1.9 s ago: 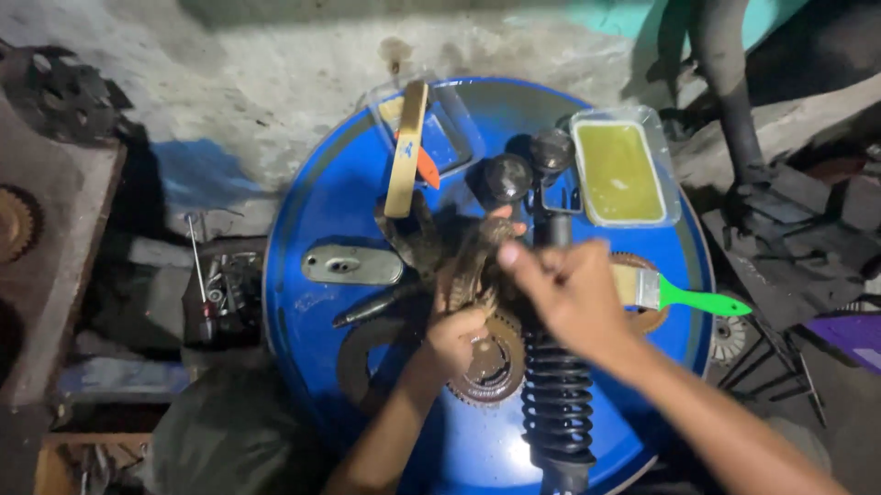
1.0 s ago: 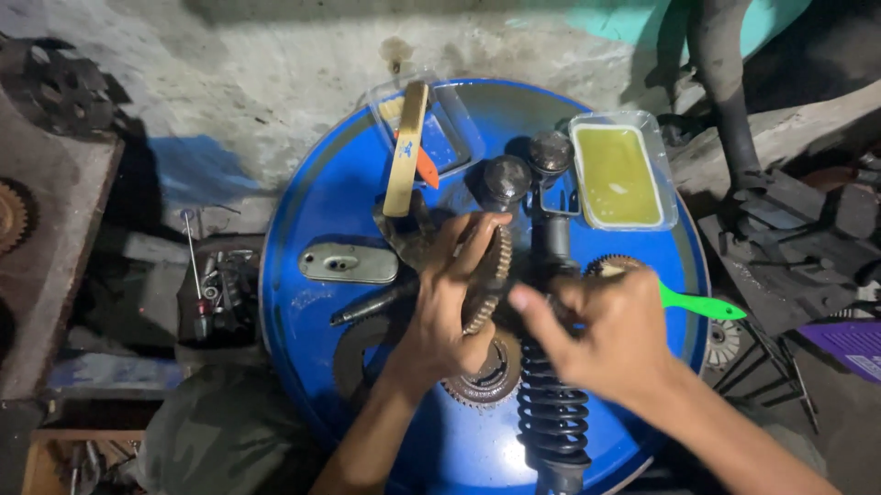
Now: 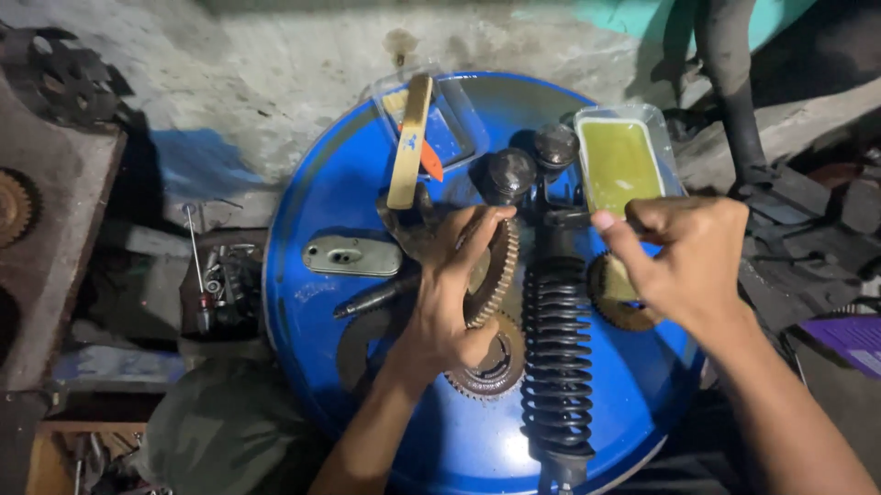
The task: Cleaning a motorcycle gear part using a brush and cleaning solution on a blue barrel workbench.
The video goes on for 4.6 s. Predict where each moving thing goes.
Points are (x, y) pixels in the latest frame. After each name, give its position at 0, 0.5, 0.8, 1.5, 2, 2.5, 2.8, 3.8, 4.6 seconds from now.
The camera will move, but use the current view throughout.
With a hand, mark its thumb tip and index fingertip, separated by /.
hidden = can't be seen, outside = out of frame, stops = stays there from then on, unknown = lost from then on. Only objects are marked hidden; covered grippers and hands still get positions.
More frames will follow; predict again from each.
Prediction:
rusty toothed gear: (493, 272) (496, 282) (505, 286) (487, 263) (474, 263) (474, 267) (464, 264) (472, 265) (483, 266)
small black scrubbing brush: (592, 219) (575, 219) (556, 276) (574, 202) (533, 249) (505, 307) (496, 301) (528, 281) (486, 306)
left hand: (487, 326)/(504, 211) (493, 320)/(512, 219) (501, 332)/(519, 224) (496, 317)/(514, 226) (417, 228)/(503, 199) (427, 237)/(505, 202) (418, 239)/(491, 196) (416, 242)/(501, 205) (435, 243)/(513, 209)
right hand: (602, 210)/(673, 259) (581, 214)/(656, 260) (560, 264)/(635, 299) (585, 201)/(611, 241) (545, 251)/(562, 263) (497, 314)/(530, 323) (496, 299)/(531, 312) (529, 277)/(560, 293) (486, 307)/(514, 331)

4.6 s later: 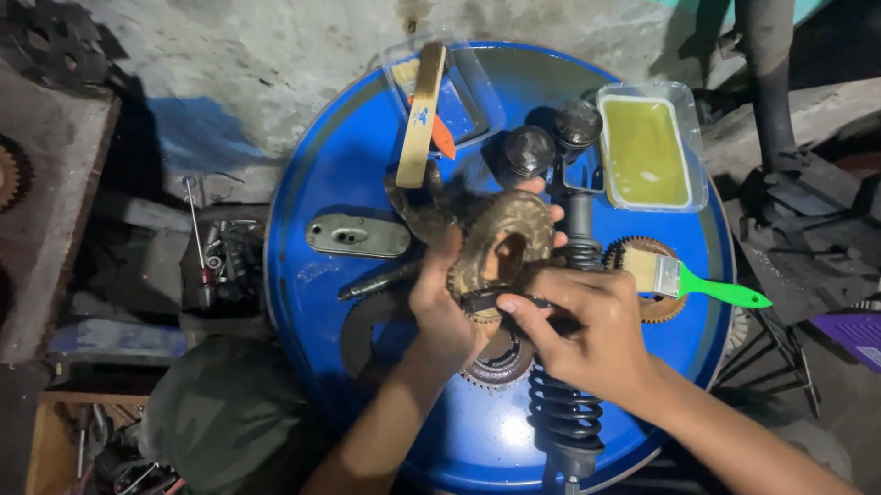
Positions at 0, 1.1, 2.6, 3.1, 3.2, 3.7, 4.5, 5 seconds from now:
rusty toothed gear: (501, 253) (483, 250) (501, 311) (495, 302) (494, 305) (495, 301) (504, 289) (509, 285)
small black scrubbing brush: (502, 296) (489, 293) (527, 304) (500, 333) (497, 328) (493, 328) (493, 331) (521, 285)
left hand: (450, 226)/(535, 192) (427, 216)/(509, 184) (516, 258)/(534, 301) (512, 256)/(530, 286) (521, 263)/(516, 293) (520, 261)/(519, 281) (511, 254)/(513, 294) (499, 283)/(516, 259)
right hand: (503, 297)/(531, 323) (489, 293)/(534, 321) (525, 295)/(568, 308) (490, 339)/(543, 345) (494, 326)/(533, 329) (493, 326)/(539, 327) (493, 326)/(546, 335) (520, 289)/(573, 315)

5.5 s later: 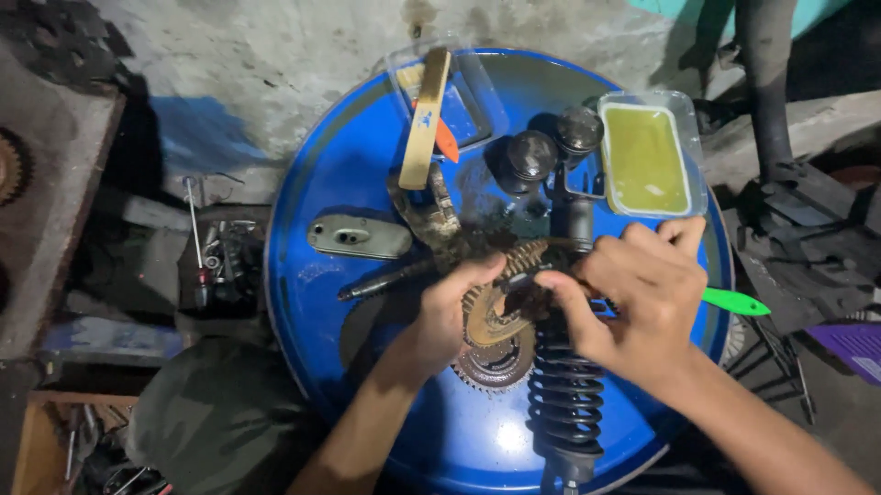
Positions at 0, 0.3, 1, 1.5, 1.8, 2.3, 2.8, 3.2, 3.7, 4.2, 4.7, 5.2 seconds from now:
rusty toothed gear: (507, 293) (506, 291) (509, 281) (510, 279) (509, 277) (508, 285) (501, 286) (503, 288) (506, 295) (471, 263) (462, 261) (461, 287)
small black scrubbing brush: (535, 278) (531, 282) (510, 297) (545, 254) (510, 282) (505, 292) (536, 258) (494, 314) (495, 333) (519, 292) (530, 276) (524, 300)
left hand: (497, 259)/(542, 281) (493, 261)/(534, 277) (475, 256)/(516, 262) (474, 242)/(542, 211) (476, 252)/(539, 212) (470, 257)/(544, 221) (467, 256)/(535, 221) (476, 260)/(544, 235) (487, 252)/(560, 243) (427, 248)/(491, 191) (478, 301)/(436, 246) (440, 252)/(509, 233)
right hand: (542, 268)/(597, 305) (529, 277)/(579, 304) (509, 298)/(548, 334) (548, 251)/(583, 306) (515, 284)/(557, 339) (516, 291)/(552, 353) (537, 255)/(584, 321) (494, 323)/(557, 357) (484, 346)/(553, 370) (520, 297)/(569, 342) (536, 287)/(596, 337) (519, 312)/(589, 343)

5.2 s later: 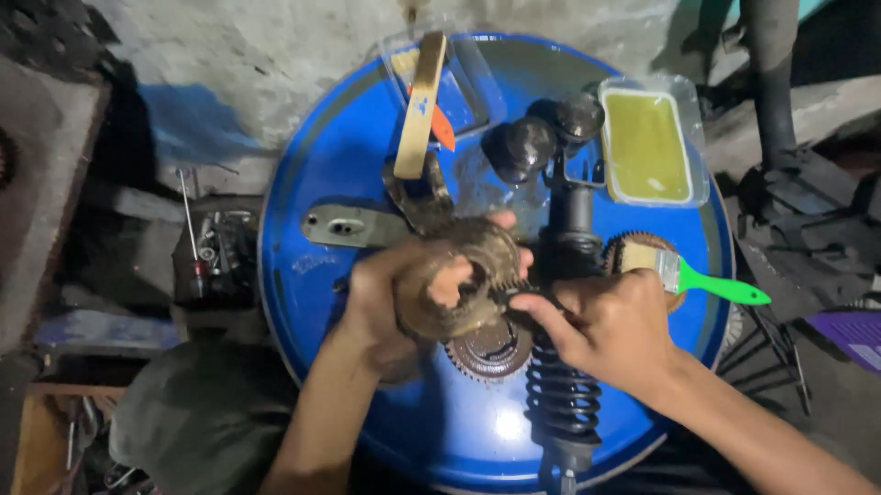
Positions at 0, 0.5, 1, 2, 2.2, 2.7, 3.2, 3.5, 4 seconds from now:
rusty toothed gear: (458, 279) (461, 276) (469, 275) (479, 253) (494, 246) (485, 249) (488, 254) (485, 250) (479, 250)
small black scrubbing brush: (523, 292) (523, 281) (523, 281) (544, 238) (578, 215) (519, 214) (521, 224) (520, 220) (516, 226)
left hand: (437, 244)/(507, 224) (425, 244)/(493, 220) (497, 296)/(462, 244) (413, 207)/(504, 178) (437, 208)/(503, 174) (430, 225)/(483, 174) (444, 248)/(475, 174) stops
right hand: (518, 304)/(589, 335) (527, 288)/(597, 330) (521, 294)/(583, 336) (549, 247)/(589, 303) (569, 222)/(570, 224) (552, 240)/(514, 212) (530, 244)/(511, 210) (535, 235)/(519, 205) (530, 244)/(520, 252)

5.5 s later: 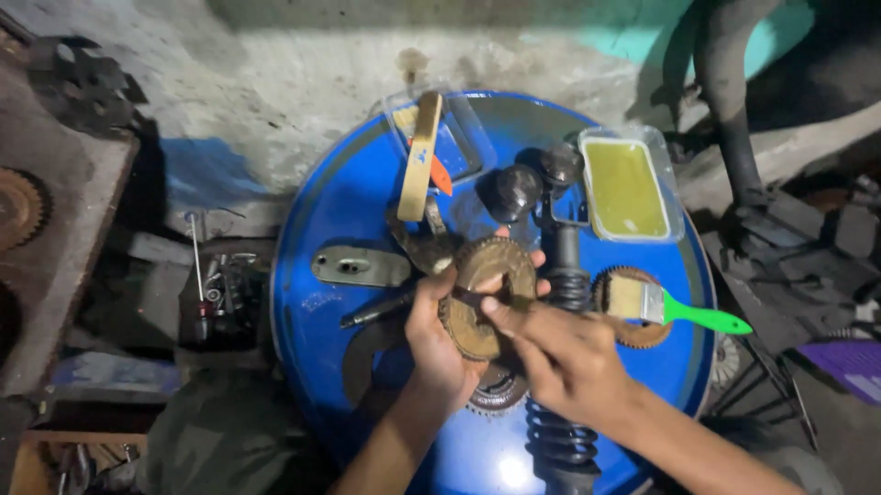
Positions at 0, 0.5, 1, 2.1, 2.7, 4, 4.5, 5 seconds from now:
rusty toothed gear: (489, 296) (493, 309) (494, 311) (497, 299) (510, 307) (511, 306) (521, 305) (509, 307)
small black scrubbing brush: (479, 302) (472, 338) (490, 328) (524, 275) (529, 284) (541, 276) (555, 274) (655, 197)
left hand: (447, 271)/(503, 233) (479, 253)/(524, 269) (470, 264)/(538, 265) (453, 282)/(526, 243) (475, 297)/(526, 248) (496, 302)/(525, 246) (502, 302)/(536, 251) (472, 281)/(529, 250)
right hand: (509, 321)/(488, 322) (505, 354)/(483, 356) (536, 343)/(496, 329) (544, 292)/(522, 271) (553, 313)/(518, 305) (539, 279)/(578, 340) (549, 280)/(603, 323) (656, 209)/(659, 223)

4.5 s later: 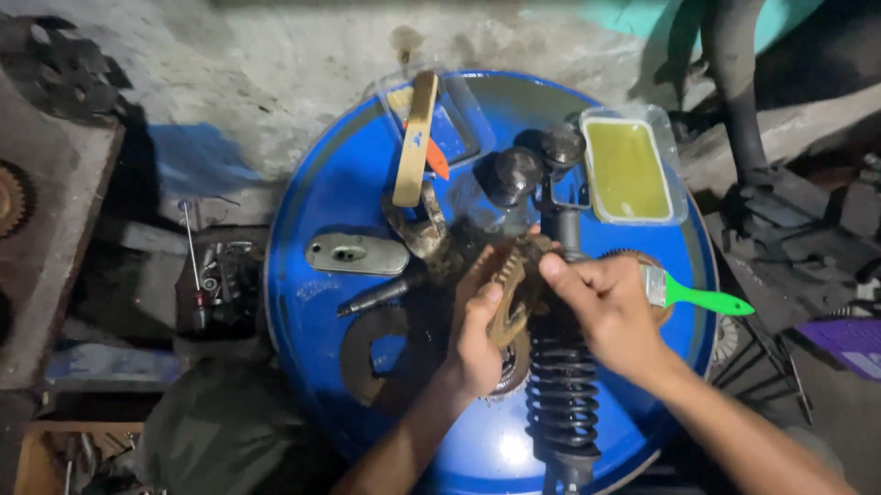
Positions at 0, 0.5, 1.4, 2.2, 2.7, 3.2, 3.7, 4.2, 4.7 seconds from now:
small black scrubbing brush: (553, 256) (657, 175) (550, 253) (533, 270) (529, 296) (517, 300) (500, 309) (564, 225) (566, 267)
left hand: (498, 286)/(533, 232) (467, 264)/(526, 231) (477, 272)/(513, 221) (470, 286)/(516, 229) (473, 290)/(526, 235) (468, 295)/(525, 238) (463, 290)/(522, 226) (472, 241)/(551, 255) (483, 255)/(546, 238)
right hand: (547, 262)/(602, 306) (658, 187)/(660, 202) (541, 263)/(538, 284) (535, 275)/(556, 326) (527, 298)/(545, 340) (517, 303)/(545, 348) (504, 313)/(518, 350) (575, 234)/(556, 266) (587, 285)/(576, 251)

